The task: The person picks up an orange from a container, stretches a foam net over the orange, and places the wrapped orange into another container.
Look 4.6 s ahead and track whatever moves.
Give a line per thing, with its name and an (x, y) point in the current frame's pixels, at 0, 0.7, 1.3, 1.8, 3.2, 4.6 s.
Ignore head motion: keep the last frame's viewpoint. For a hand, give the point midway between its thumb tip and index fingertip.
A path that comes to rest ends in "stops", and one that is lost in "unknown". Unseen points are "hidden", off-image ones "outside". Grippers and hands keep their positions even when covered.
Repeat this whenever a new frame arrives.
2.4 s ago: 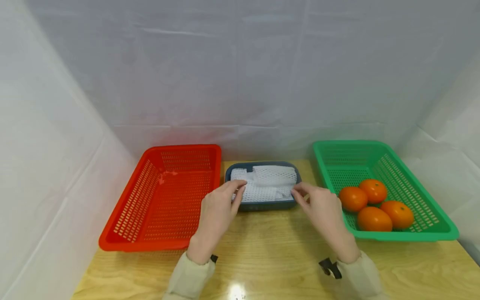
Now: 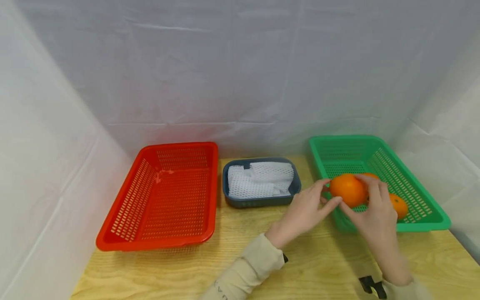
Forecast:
orange: (348, 191) (324, 195) (293, 213) (289, 203) (271, 217) (265, 232)
left hand: (326, 187) (312, 190) (289, 205) (281, 197) (263, 211) (261, 225)
right hand: (338, 187) (314, 196) (282, 215) (285, 201) (266, 213) (263, 224)

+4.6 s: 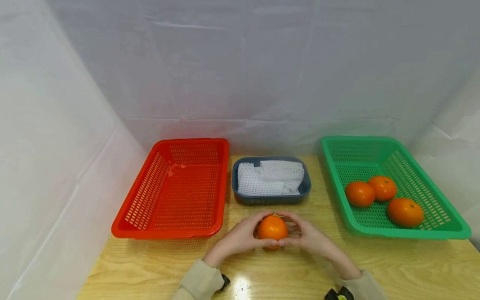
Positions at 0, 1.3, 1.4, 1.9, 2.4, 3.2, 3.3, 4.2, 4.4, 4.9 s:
white foam net: (281, 170) (281, 170) (279, 171) (278, 171) (279, 163) (280, 175) (281, 178) (269, 185) (265, 185) (274, 193)
right hand: (271, 222) (280, 171) (279, 171) (281, 168) (282, 166) (275, 184) (274, 186) (268, 198) (270, 195) (267, 195)

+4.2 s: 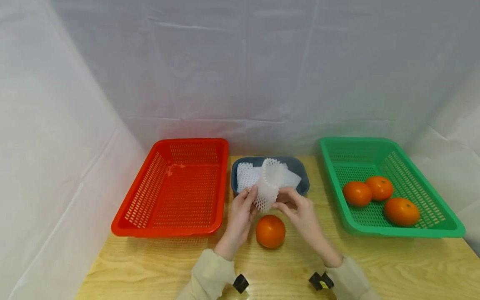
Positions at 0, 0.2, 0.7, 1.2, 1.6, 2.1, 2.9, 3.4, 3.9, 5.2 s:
white foam net: (269, 184) (265, 184) (274, 192) (263, 196) (261, 201) (269, 201) (270, 202) (271, 209) (272, 220) (271, 231)
left hand: (252, 185) (251, 185) (258, 189) (258, 193) (256, 191) (256, 188) (258, 194) (250, 194) (253, 203) (252, 215)
right hand: (267, 198) (269, 194) (266, 194) (265, 197) (264, 199) (268, 194) (270, 192) (278, 193) (281, 206) (277, 216)

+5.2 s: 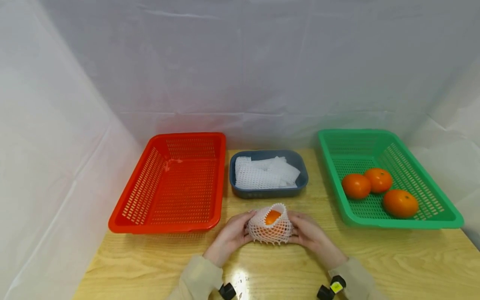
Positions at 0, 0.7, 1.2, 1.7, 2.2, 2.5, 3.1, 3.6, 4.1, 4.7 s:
orange: (270, 225) (268, 222) (266, 220) (265, 219) (267, 217) (269, 220) (269, 220) (267, 215) (274, 210) (282, 206)
white foam net: (270, 225) (268, 222) (266, 221) (266, 221) (268, 219) (270, 220) (270, 220) (268, 217) (275, 213) (281, 211)
left hand: (251, 210) (251, 204) (252, 200) unknown
right hand: (275, 211) (272, 206) (269, 206) (266, 204) (271, 202) (273, 202) (273, 206) (272, 198) (264, 206) (273, 197)

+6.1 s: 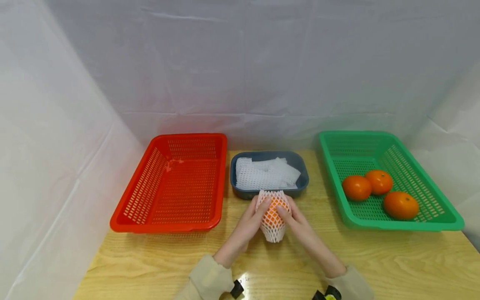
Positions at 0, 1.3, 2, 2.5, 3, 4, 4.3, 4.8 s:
orange: (274, 211) (254, 194) (195, 174) (197, 198) (200, 205) stops
white foam net: (274, 215) (254, 200) (195, 177) (198, 199) (201, 203) stops
orange: (356, 187) (356, 187) (356, 187) (356, 187) (355, 189) (356, 193) (358, 192) (365, 182)
left hand: (264, 196) (249, 184) (195, 166) (197, 190) (199, 198) (197, 194) (197, 190) (206, 185)
right hand: (270, 198) (281, 189) (333, 173) (344, 176) (342, 184) (342, 191) (344, 188) (351, 176)

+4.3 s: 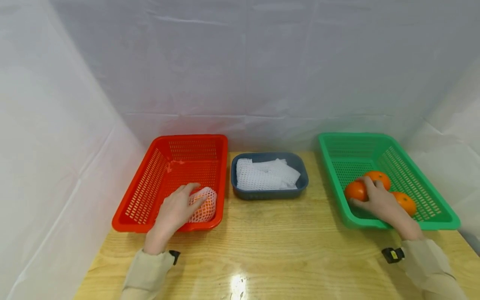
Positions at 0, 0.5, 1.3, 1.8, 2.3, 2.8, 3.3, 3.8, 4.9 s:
orange: (357, 192) (364, 182) (306, 194) (285, 214) (275, 206) (272, 213) (271, 220) (268, 222) (271, 224)
left hand: (198, 190) (208, 185) (275, 198) (282, 211) (272, 200) (271, 208) (270, 214) stops
right hand: (343, 189) (350, 176) (294, 187) (272, 204) (269, 201) (267, 212) (267, 218) (269, 215) (267, 177)

